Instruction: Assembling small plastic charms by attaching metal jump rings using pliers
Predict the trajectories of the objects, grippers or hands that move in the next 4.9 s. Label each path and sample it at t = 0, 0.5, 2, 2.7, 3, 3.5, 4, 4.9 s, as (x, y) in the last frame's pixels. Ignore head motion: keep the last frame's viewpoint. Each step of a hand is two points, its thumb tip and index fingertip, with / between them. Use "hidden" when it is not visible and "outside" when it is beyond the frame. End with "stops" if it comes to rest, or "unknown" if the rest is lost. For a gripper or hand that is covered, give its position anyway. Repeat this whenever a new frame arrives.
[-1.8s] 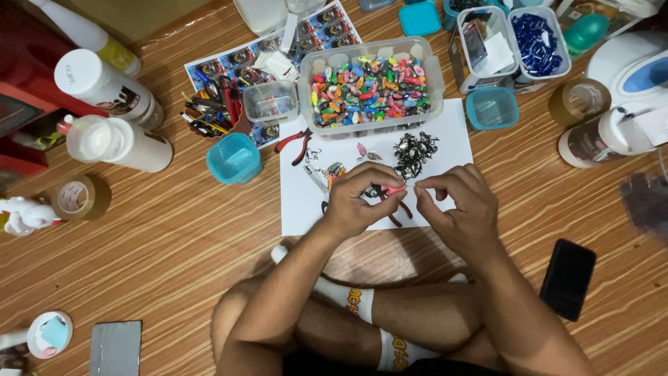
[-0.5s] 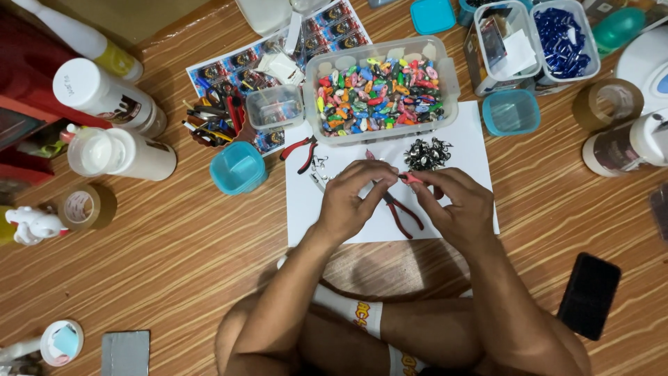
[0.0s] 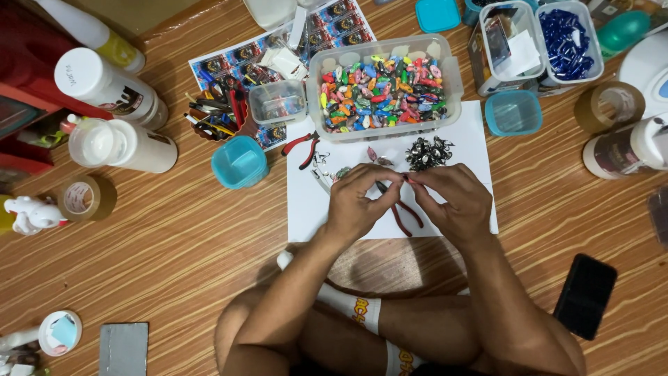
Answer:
pink plastic charm: (410, 180) (417, 178) (414, 185) (408, 186) (409, 183) (410, 189) (404, 182) (393, 172)
left hand: (398, 180)/(401, 179) (395, 186)/(398, 171) (408, 185)/(415, 169) (405, 186)/(406, 181) (405, 187)/(404, 181) (412, 195)/(402, 181) (413, 203)/(395, 187) (388, 172)/(382, 157)

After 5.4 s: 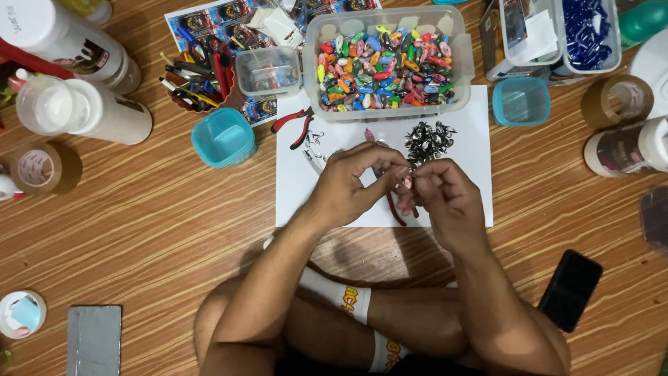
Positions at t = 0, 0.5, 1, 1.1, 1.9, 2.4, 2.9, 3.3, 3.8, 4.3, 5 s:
pink plastic charm: (407, 182) (415, 180) (413, 182) (412, 183) (414, 181) (401, 176) (402, 180) (402, 199) (396, 217) (404, 230) (410, 252)
red-handled needle-nose pliers: (395, 204) (395, 204) (395, 204) (395, 204) (395, 204) (388, 191) (389, 178) (485, 202) (462, 221) (472, 231) (467, 209)
left hand: (403, 175)/(408, 164) (407, 174)/(413, 165) (406, 193)/(416, 176) (405, 192)/(416, 175) (404, 187)/(419, 161) (407, 198)/(408, 161) (403, 197)/(408, 165) (407, 223)/(412, 188) (406, 238)/(407, 214) (409, 254)/(413, 232) (402, 273)/(416, 264)
right hand: (419, 181)/(415, 176) (415, 190)/(423, 175) (422, 192)/(430, 179) (422, 194)/(431, 183) (417, 201)/(436, 190) (396, 203)/(409, 189) (394, 195)/(401, 199) (469, 214)/(458, 206) (459, 242)/(448, 223) (468, 241)/(457, 233) (454, 226)/(479, 217)

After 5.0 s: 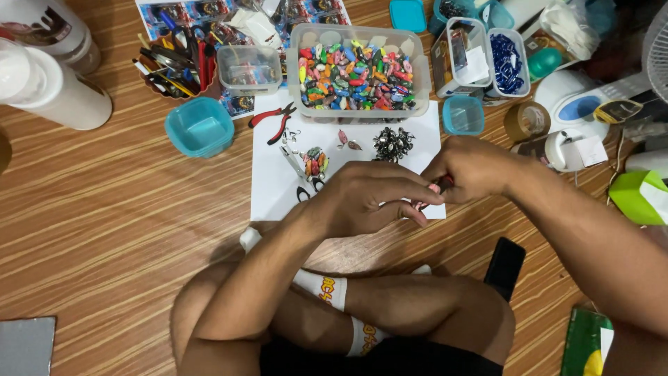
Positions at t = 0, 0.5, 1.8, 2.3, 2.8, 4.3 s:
pink plastic charm: (429, 195) (409, 174) (422, 177) (416, 175) (413, 173) (411, 152)
red-handled needle-nose pliers: (445, 183) (456, 177) (468, 195) (464, 192) (462, 183) (461, 177)
left hand: (420, 217)/(437, 201) (413, 189)/(423, 165) (426, 196)/(428, 173) (423, 195)/(421, 176) (421, 188)/(417, 171) (410, 152)/(417, 139)
right hand: (434, 198)/(453, 189) (470, 186)/(447, 166) (489, 209)/(473, 183) (483, 197)/(478, 179) (474, 181)/(486, 181) (407, 164)/(416, 153)

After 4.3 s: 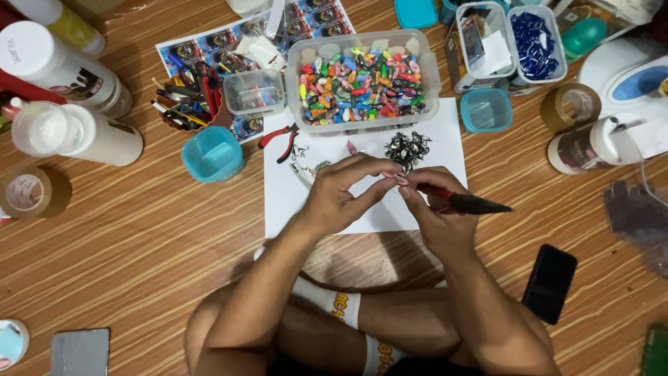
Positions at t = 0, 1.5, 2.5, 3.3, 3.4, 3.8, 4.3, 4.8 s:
pink plastic charm: (399, 180) (391, 185) (358, 149) (344, 149) (347, 155) (360, 162) (357, 166) (352, 172)
red-handled needle-nose pliers: (460, 203) (415, 208) (379, 174) (356, 194) (358, 193) (375, 202) stops
left hand: (392, 182)/(398, 168) (378, 184)/(386, 170) (339, 148)/(356, 136) (350, 159)/(344, 136) (354, 165)/(349, 144) (358, 169)/(364, 152) (365, 163)/(371, 154) (340, 181)/(346, 167)
right hand: (399, 189)/(409, 177) (395, 199)/(412, 194) (387, 184)/(386, 184) (360, 206)/(372, 195) (364, 205)/(374, 195) (397, 206)/(400, 199) (402, 197)/(401, 192) (397, 187)/(401, 186)

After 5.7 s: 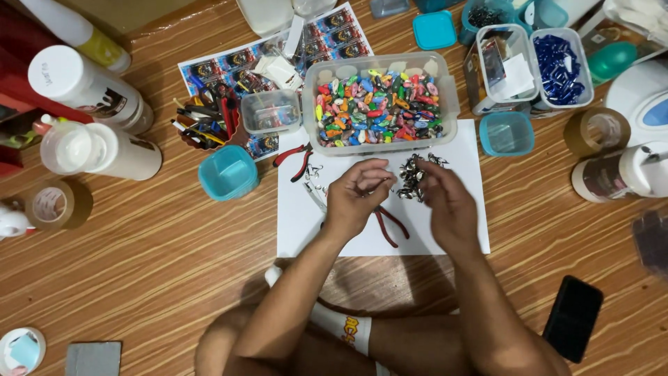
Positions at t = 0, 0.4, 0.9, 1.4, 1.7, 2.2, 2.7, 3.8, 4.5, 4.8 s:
left hand: (393, 185)/(386, 163) (393, 182)/(395, 166) (396, 185)/(397, 170) (398, 186)/(399, 171) (411, 207)/(400, 160) (399, 185)/(400, 186) (401, 193)/(405, 192) (397, 190)/(397, 187) (307, 138)/(312, 135) (301, 140)/(308, 136)
right hand: (433, 181)/(421, 164) (482, 193)/(474, 189) (466, 196)/(456, 193) (462, 201)/(450, 198) (409, 200)/(397, 196) (417, 189)/(413, 185) (414, 195)/(408, 188) (441, 172)/(437, 169) (362, 118)/(362, 110) (352, 102)/(355, 96)

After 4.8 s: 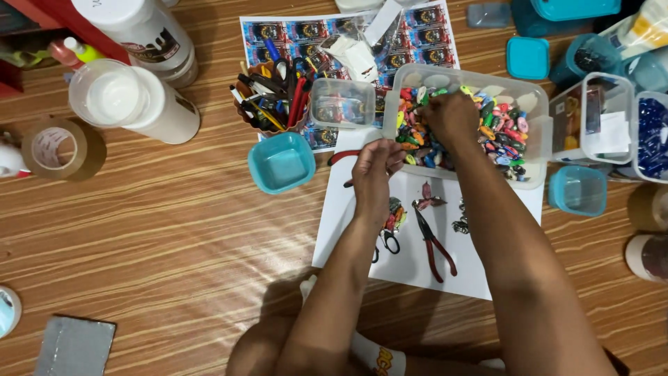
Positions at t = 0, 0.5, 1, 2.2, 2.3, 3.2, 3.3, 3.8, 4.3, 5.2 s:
green plastic charm: hidden (460, 127) (477, 144) (479, 158) (485, 153) (507, 209) (502, 206) (497, 204) (502, 209) (506, 250)
left hand: (384, 145)/(391, 142) (424, 155)/(426, 152) (439, 164)/(438, 158) (439, 156)/(446, 148) (433, 155)/(440, 148) (458, 187)/(458, 160) (472, 194)/(475, 166) (492, 206)/(496, 195) (504, 209)/(512, 197) (507, 238)/(517, 240)
right hand: (426, 111)/(430, 105) (458, 138)/(468, 134) (471, 156)/(482, 140) (469, 164)/(488, 152) (472, 158)/(495, 147) (485, 213)/(516, 212) (482, 213)/(514, 213) (486, 216)/(509, 208) (498, 218)/(488, 209) (531, 201)/(495, 203)

